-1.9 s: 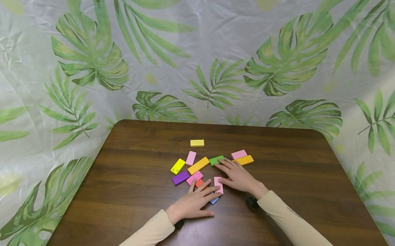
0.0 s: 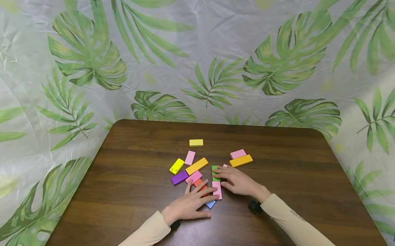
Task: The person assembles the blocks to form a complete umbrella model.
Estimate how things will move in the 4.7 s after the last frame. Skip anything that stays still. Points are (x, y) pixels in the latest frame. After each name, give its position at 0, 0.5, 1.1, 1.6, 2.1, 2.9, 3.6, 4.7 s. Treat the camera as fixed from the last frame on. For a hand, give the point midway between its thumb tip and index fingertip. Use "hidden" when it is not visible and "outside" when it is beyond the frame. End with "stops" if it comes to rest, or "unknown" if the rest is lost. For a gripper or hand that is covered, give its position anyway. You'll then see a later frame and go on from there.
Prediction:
pale yellow block: (196, 143) (196, 143) (196, 143) (196, 143) (196, 143) (203, 147) (213, 156) (215, 162)
right hand: (219, 179) (218, 180) (220, 180) (220, 182) (221, 186) (222, 187) (221, 187) (221, 191)

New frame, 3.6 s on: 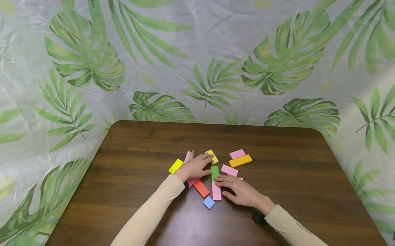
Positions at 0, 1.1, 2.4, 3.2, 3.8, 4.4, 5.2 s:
pale yellow block: (212, 156) (214, 162) stops
left hand: (215, 166) (217, 171) (217, 172) (219, 177) (219, 179) (220, 181) unknown
right hand: (221, 187) (220, 191) (220, 191) (225, 186) (236, 172) (240, 165) (237, 162)

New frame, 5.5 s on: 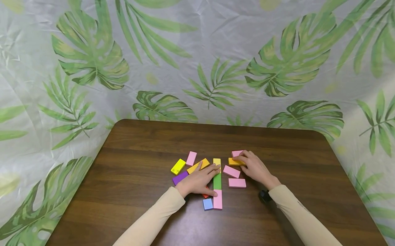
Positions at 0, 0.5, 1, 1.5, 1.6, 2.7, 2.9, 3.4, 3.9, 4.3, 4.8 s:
long orange block: (237, 161) (235, 160) (231, 156) (229, 156) stops
pink rectangular block: (191, 159) (191, 159) (191, 159) (191, 159) (191, 159) (191, 159) (191, 159) (191, 159) (192, 156) (179, 155) (175, 159)
bright yellow block: (178, 167) (178, 167) (178, 167) (178, 167) (178, 167) (178, 167) (178, 167) (178, 167) (178, 167) (171, 162) (168, 165)
right hand: (239, 162) (236, 159) (232, 156) (229, 155) stops

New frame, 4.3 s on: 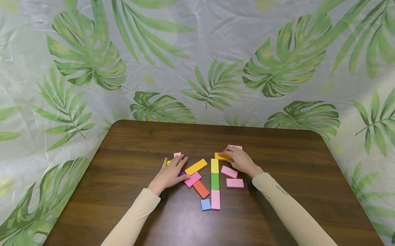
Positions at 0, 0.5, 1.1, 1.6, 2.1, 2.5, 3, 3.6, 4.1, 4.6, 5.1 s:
long orange block: (196, 167) (196, 167) (197, 165) (198, 163) (201, 159) (203, 157) stops
left hand: (192, 167) (196, 168) (198, 167) (201, 163) (202, 158) (204, 156) (207, 154) (208, 154) (210, 159) (218, 167) (219, 170)

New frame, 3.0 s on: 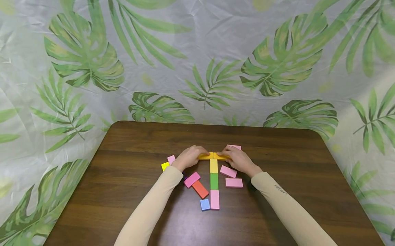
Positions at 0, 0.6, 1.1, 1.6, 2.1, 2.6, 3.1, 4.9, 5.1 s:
left hand: (206, 154) (207, 154) (209, 159) (217, 167) (218, 170) unknown
right hand: (224, 156) (224, 157) (224, 156) (224, 157) (224, 157) (224, 157) (225, 156) (241, 151) (240, 151)

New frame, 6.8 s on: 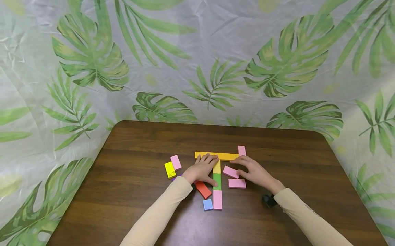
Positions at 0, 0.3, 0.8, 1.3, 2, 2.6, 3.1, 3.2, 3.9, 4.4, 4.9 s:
pink rectangular block: (231, 172) (231, 172) (234, 172) (239, 172) (244, 157) (241, 148) (237, 141) stops
right hand: (236, 166) (234, 172) (237, 174) (242, 174) (248, 158) (244, 148) (240, 142) (240, 141) (238, 140) (238, 140) (239, 143)

